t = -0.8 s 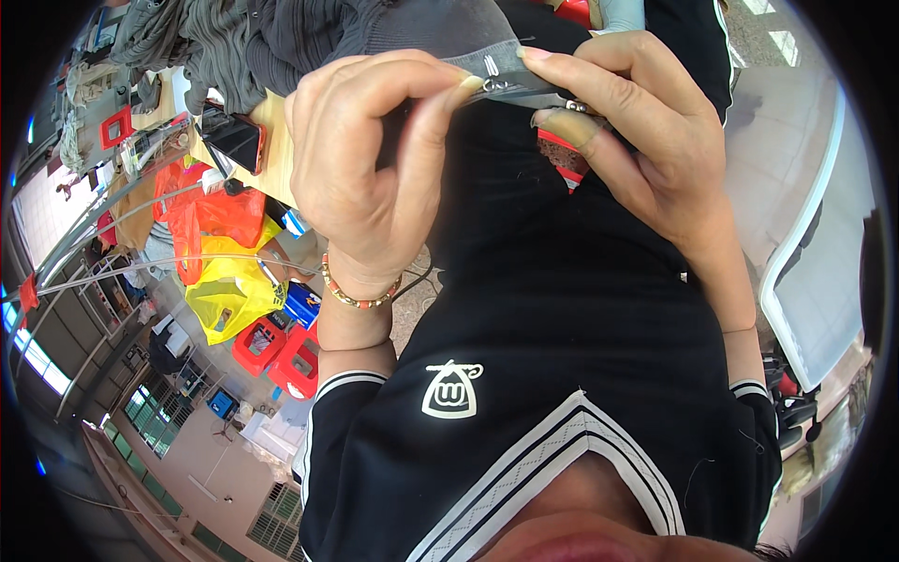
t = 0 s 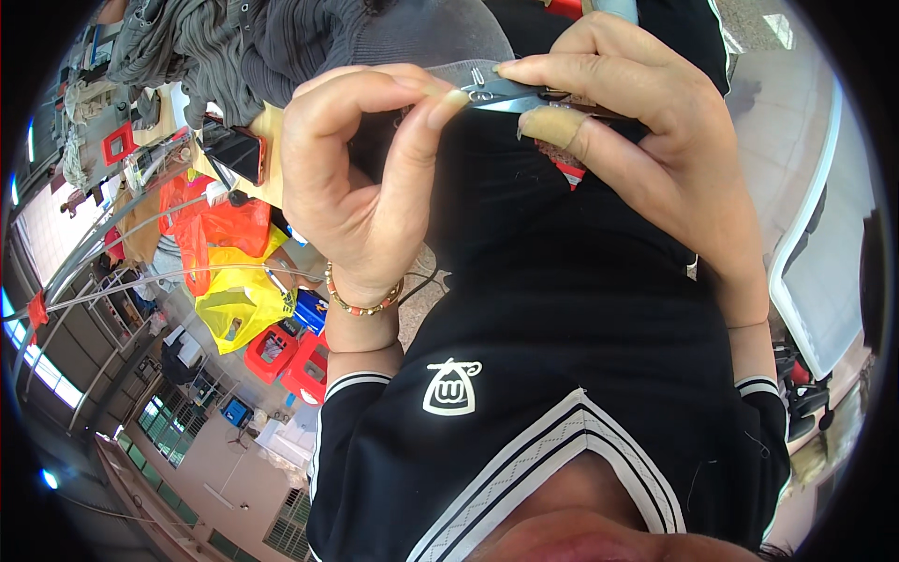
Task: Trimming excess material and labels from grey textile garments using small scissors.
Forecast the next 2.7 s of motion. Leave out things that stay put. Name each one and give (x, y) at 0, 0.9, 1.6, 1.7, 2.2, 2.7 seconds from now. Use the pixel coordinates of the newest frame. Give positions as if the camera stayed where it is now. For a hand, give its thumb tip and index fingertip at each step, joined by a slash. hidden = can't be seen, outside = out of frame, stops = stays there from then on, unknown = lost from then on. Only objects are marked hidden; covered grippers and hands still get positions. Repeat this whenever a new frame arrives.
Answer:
small metal thread snips: (537, 97) (530, 103) (471, 92) (472, 94) (490, 78) (481, 84)
grey knit garment with label: (421, 39) (415, 42) (404, 22) (405, 22) (376, 39) (387, 28)
left hand: (446, 101)/(401, 80) (410, 93)/(351, 66) (371, 68)/(342, 30) (373, 65)/(345, 28) (352, 88)/(318, 75) (354, 70)/(325, 52)
right hand: (546, 128)/(517, 76) (554, 125)/(522, 69) (486, 117)/(432, 63) (487, 118)/(431, 66) (514, 109)/(464, 54) (503, 113)/(450, 57)

